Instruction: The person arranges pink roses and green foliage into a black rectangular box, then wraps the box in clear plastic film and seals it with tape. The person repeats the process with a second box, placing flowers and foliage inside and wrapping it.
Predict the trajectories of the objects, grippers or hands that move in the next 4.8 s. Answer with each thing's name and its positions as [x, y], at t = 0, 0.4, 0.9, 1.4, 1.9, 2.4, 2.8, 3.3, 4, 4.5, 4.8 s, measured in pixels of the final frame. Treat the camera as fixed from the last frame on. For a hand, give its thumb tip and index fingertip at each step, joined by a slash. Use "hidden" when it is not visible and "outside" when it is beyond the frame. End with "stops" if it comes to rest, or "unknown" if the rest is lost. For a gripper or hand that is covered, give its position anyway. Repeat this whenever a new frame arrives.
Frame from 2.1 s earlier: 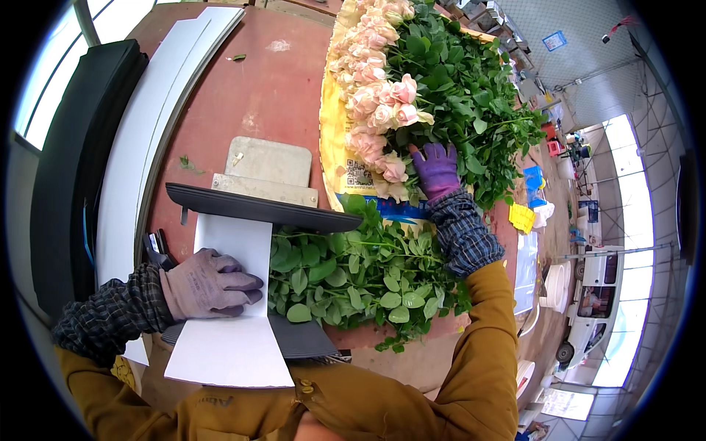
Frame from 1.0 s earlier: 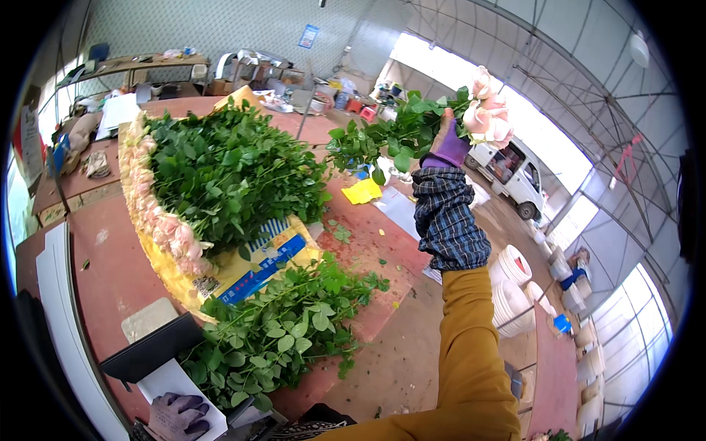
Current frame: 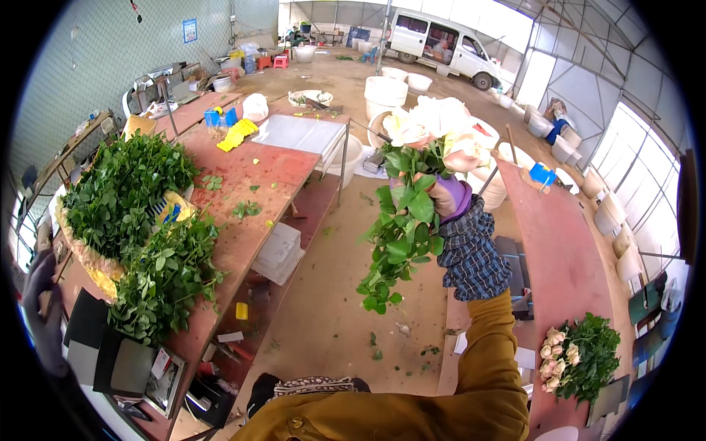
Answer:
bunch of pink roses with leafy stems: [432, 160] [436, 261] [414, 283] [372, 275] [260, 188] [400, 299] [407, 334] [300, 305] [89, 282] [123, 337] [121, 334]
single pale pink rose: [463, 152] [472, 250] [465, 288] [483, 338] [584, 341] [602, 354] hidden hidden hidden hidden hidden
folded white cardboard strip: [84, 362] [84, 362] [84, 362] [84, 362] [84, 362] [84, 362] [84, 362] [84, 362] [84, 362] [84, 362] [107, 364]
left hand: [59, 293]/[46, 257] [416, 273]/[430, 245] [426, 293]/[440, 269] [388, 280]/[393, 273] [237, 134]/[238, 123] [403, 294]/[408, 289] [403, 318]/[406, 309] [258, 360]/[246, 329] [74, 384]/[71, 375] [110, 368]/[106, 359] [132, 368]/[127, 355]
right hand: [415, 179]/[397, 166] [440, 273]/[421, 226] [432, 287]/[440, 277] [481, 318]/[472, 320] [569, 311]/[577, 300] [622, 327]/[624, 314] [496, 332]/[493, 313] [295, 313]/[291, 289] [97, 283]/[97, 282] [127, 338]/[120, 332] [127, 332]/[117, 329]

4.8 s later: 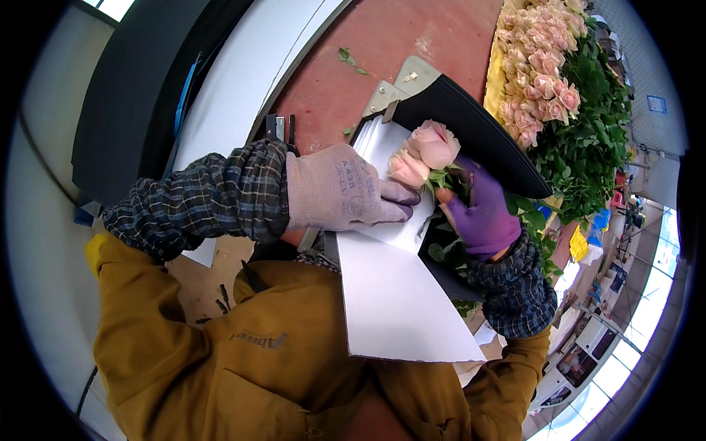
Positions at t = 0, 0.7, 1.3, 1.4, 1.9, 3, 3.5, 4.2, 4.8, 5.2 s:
bunch of pink roses with leafy stems: [435, 165] [404, 211] [399, 212] [398, 210] [398, 212] [399, 214] [410, 211] [397, 209] [394, 221] [391, 219]
left hand: [370, 215]/[399, 208] [371, 188]/[400, 190] [352, 202]/[382, 201] [350, 203]/[375, 204] [327, 222]/[381, 229] [335, 217]/[371, 228] [322, 223]/[377, 229] [334, 215]/[371, 230] [358, 183]/[398, 190] [353, 196]/[387, 195]
right hand: [442, 195]/[445, 156] [422, 243]/[414, 226] [425, 229]/[420, 218] [422, 231]/[416, 217] [418, 231]/[420, 213] [408, 209]/[403, 192] [426, 200]/[436, 190] [412, 216]/[415, 197] [410, 212]/[413, 198] [403, 226]/[403, 214]

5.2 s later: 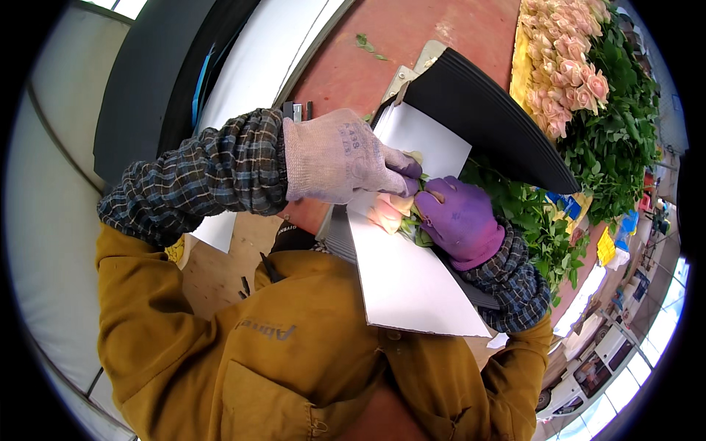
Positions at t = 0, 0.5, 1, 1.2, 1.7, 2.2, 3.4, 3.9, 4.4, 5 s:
bunch of pink roses with leafy stems: [407, 209] [427, 211] stops
small bunch of three pink roses: hidden [562, 147] [534, 150] [528, 141] [616, 193] hidden [467, 146] [456, 141] [546, 184] [440, 189]
left hand: [366, 184]/[402, 183] [376, 221]/[403, 187] [371, 219]/[399, 188] [370, 217]/[396, 187] [374, 217]/[395, 184] [377, 221]/[397, 186] [393, 223]/[411, 187] [396, 227]/[424, 183] [389, 220]/[413, 152] [384, 217]/[406, 157]
right hand: [421, 217]/[421, 205] [517, 230]/[522, 229] [549, 163]/[549, 152] [544, 150]/[543, 139] [621, 185]/[628, 180] unknown

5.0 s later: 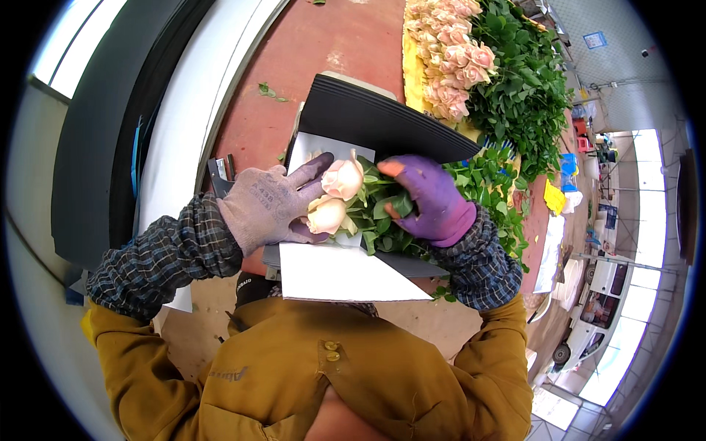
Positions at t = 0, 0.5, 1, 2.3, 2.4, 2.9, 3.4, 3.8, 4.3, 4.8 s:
small bunch of three pink roses: [355, 196] [349, 193] [467, 141] [350, 200] [351, 199] [344, 155] [345, 159] [340, 163] [338, 172] [337, 174]
left hand: [316, 238]/[321, 180] [315, 240]/[317, 184] [313, 238]/[323, 175] [319, 239]/[328, 179] [319, 238]/[329, 178] [326, 238]/[338, 180] [325, 236]/[333, 184] [260, 160]/[291, 151] [298, 168]/[331, 165] [296, 173]/[329, 171]
right hand: [395, 202]/[387, 166] [429, 188]/[418, 171] [518, 169]/[511, 147] [385, 212]/[380, 196] [382, 209]/[378, 194] [365, 156]/[364, 151] [367, 167]/[363, 154] [366, 170]/[362, 157] [364, 190]/[356, 175] [361, 189]/[355, 181]

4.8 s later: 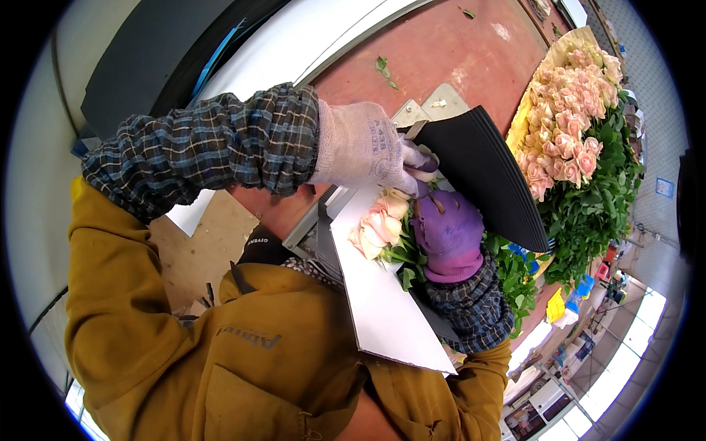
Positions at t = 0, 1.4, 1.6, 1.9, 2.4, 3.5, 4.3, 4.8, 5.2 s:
folded white cardboard strip: [375, 276] [401, 208] [397, 205] [392, 215] [403, 212] [358, 184] stops
black corrugated wrapping sheet: [485, 172] [485, 172] [485, 172] [485, 172] [475, 163] [430, 235] [408, 224] [398, 221] [420, 214]
left hand: [379, 169]/[411, 185] [360, 202]/[393, 191] [356, 196]/[386, 183] [394, 194]/[418, 193] [406, 211]/[422, 177] [396, 215]/[406, 205] [385, 157]/[442, 172] [395, 177]/[416, 203] [402, 156]/[411, 174]
right hand: [422, 215]/[422, 204] [455, 220]/[460, 200] [437, 221]/[445, 198] [425, 230]/[431, 196] [493, 177]/[506, 151] [390, 318]/[404, 305] [428, 235]/[439, 230] [435, 201]/[448, 201] [282, 163]/[320, 148]

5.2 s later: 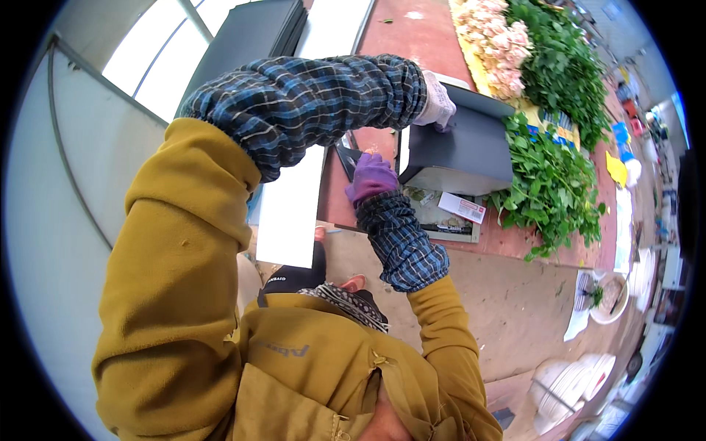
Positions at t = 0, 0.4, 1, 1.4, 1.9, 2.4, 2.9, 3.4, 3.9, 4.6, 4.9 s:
black corrugated wrapping sheet: [461, 146] [468, 148] [471, 165] [462, 158] [459, 165] [457, 163] [460, 166] [456, 161] [461, 155] [469, 149] [468, 142]
black plier stapler: [351, 158] [369, 183] [406, 155] [416, 147] [375, 126] [377, 117] [377, 121] [365, 166] [376, 182] [372, 187] [524, 181]
left hand: [423, 118]/[437, 128] [452, 124]/[460, 125] [464, 142]/[473, 144] [459, 135]/[468, 138] [454, 145]/[463, 147] [453, 144]/[462, 146] [459, 146]/[468, 145] [451, 124]/[458, 145] [450, 119]/[456, 144] [448, 137]/[448, 131] [456, 133]/[446, 119]
right hand: [350, 185]/[369, 160] [364, 209]/[370, 185] [405, 168]/[401, 173] [391, 165]/[404, 173] [393, 119]/[386, 114] [395, 110]/[392, 104] [403, 116]/[401, 109] [370, 171]/[377, 165] [377, 189]/[388, 179] [342, 191]/[354, 181] [504, 202]/[515, 193]

